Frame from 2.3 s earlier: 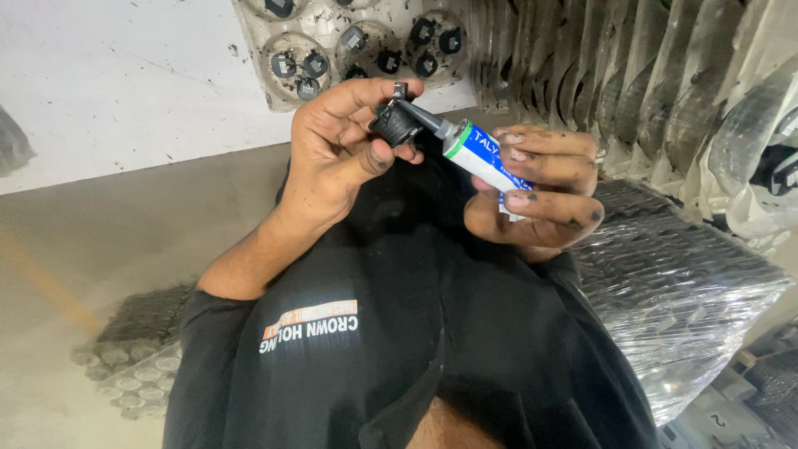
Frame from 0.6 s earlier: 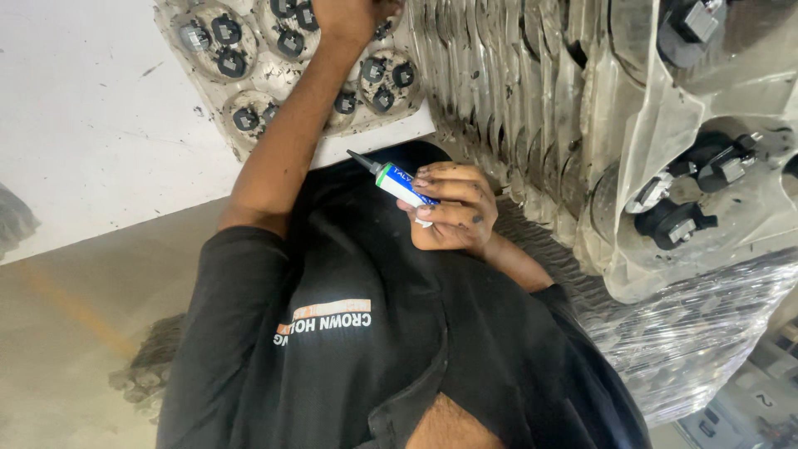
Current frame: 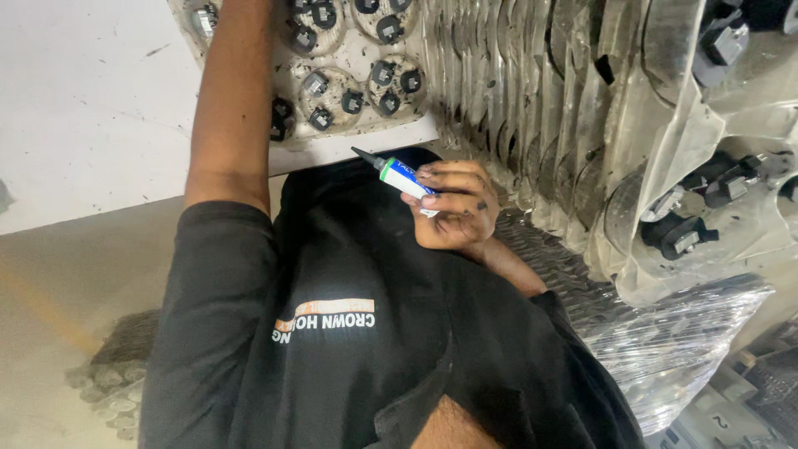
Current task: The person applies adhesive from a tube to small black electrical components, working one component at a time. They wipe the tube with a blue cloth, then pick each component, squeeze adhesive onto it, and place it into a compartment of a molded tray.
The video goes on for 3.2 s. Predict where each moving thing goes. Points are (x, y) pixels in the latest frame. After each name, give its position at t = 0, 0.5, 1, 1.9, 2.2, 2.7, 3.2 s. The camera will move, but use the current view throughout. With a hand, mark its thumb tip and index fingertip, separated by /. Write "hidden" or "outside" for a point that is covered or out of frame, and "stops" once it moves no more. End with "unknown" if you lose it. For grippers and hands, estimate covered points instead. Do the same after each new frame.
blue and white adhesive tube: (403, 177) (414, 158) (393, 227) (376, 246) (377, 249) (398, 244) (389, 236)
small black electrical component: hidden (260, 34) (273, 183) (289, 200) (291, 199) (310, 208) (312, 208)
right hand: (405, 190)/(433, 198) (407, 171)/(450, 164) (392, 232)/(433, 245) (375, 249)/(401, 278) (378, 246)/(402, 282) (395, 250)/(430, 274) (397, 239)/(419, 267)

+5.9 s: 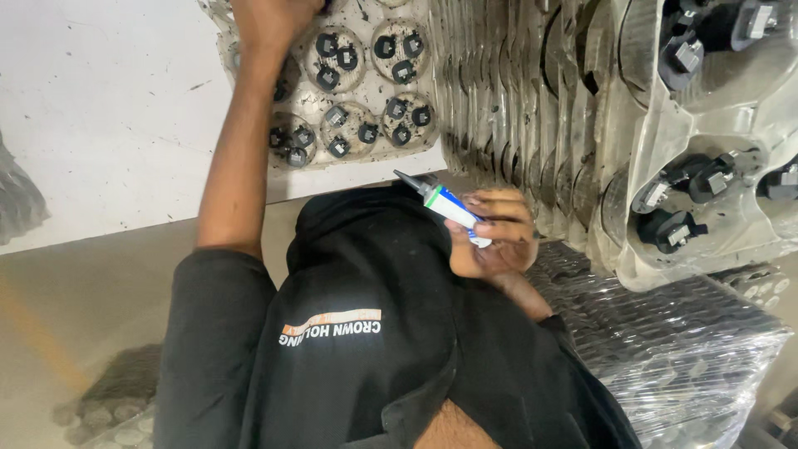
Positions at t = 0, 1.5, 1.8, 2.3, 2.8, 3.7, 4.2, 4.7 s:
blue and white adhesive tube: (451, 207) (408, 252) (409, 252) (409, 250) (418, 227) (404, 220) (439, 197) (435, 161)
small black electrical component: hidden (328, 212) (331, 209) (329, 205) (347, 198) (342, 194) (280, 20) outside
left hand: (302, 1)/(288, 0) (336, 223)/(314, 189) (338, 223)/(317, 188) (339, 222)/(322, 174) (347, 221)/(348, 170) (329, 216)/(345, 172) (289, 37)/(266, 11) outside
right hand: (449, 216)/(482, 223) (406, 250)/(438, 276) (413, 251)/(436, 280) (414, 252)/(437, 279) (413, 233)/(455, 249) (409, 219)/(440, 242) (436, 202)/(468, 215) (434, 168)/(465, 170)

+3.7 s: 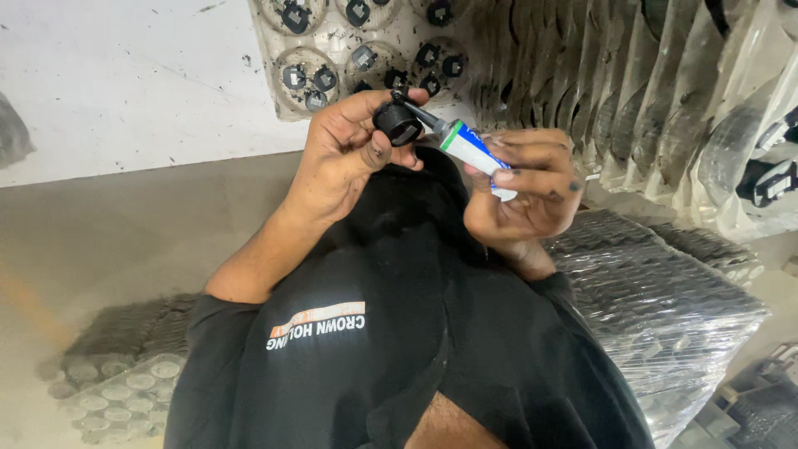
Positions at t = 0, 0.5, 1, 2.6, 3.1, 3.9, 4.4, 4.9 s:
blue and white adhesive tube: (471, 150) (507, 130) (504, 89) (508, 114) (511, 108) (497, 145) (499, 143) (508, 117)
small black electrical component: (398, 120) outside outside hidden hidden hidden hidden hidden
small black electrical component: hidden hidden outside hidden (382, 28) (407, 83) (402, 69) (413, 74)
left hand: (384, 142)/(402, 95) outside outside outside (394, 59)/(354, 14) (409, 110)/(392, 63) (408, 101)/(392, 46) (417, 112)/(411, 50)
right hand: (474, 151)/(515, 174) (501, 136)/(540, 150) (499, 98)/(538, 101) (507, 125)/(545, 123) (502, 125)/(556, 115) (502, 161)/(537, 167) (497, 161)/(539, 160) (504, 129)/(554, 136)

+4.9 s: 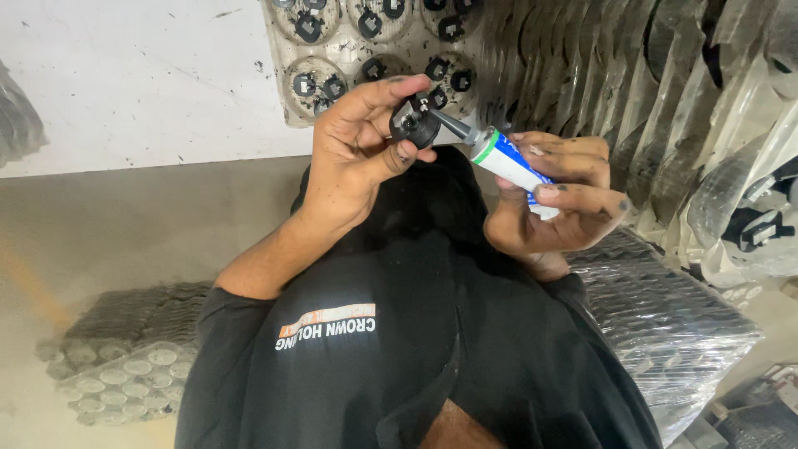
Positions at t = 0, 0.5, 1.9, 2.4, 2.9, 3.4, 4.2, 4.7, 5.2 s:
blue and white adhesive tube: (505, 160) (497, 160) (501, 143) (489, 148) (468, 169) (467, 202) (677, 312) (744, 278) outside
small black electrical component: (415, 121) (420, 124) hidden hidden outside outside hidden hidden hidden
left hand: (419, 147)/(416, 88) (410, 147)/(424, 102) unknown
right hand: (501, 169)/(548, 181) (501, 163)/(543, 179) (499, 151)/(536, 159) (487, 158)/(523, 164) (468, 175)/(501, 186) (465, 210)/(496, 215) (670, 320)/(687, 327) (733, 284)/(748, 290) outside

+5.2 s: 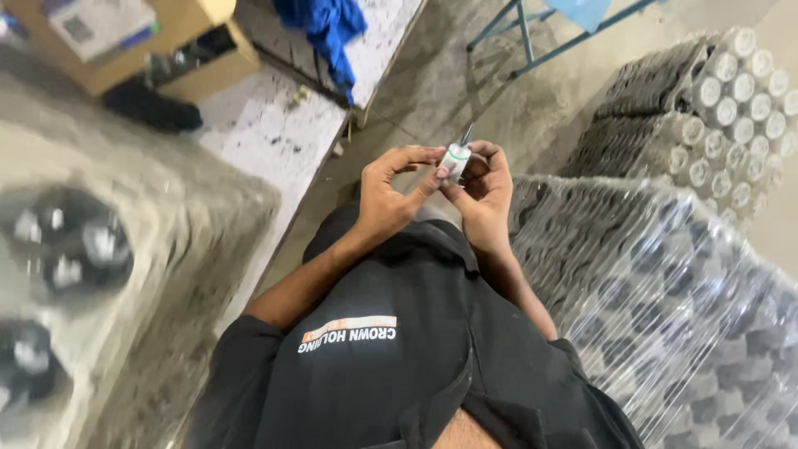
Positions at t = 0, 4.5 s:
left hand: (440, 175)/(438, 154) (590, 25)/(563, 30)
right hand: (445, 179)/(469, 149) outside

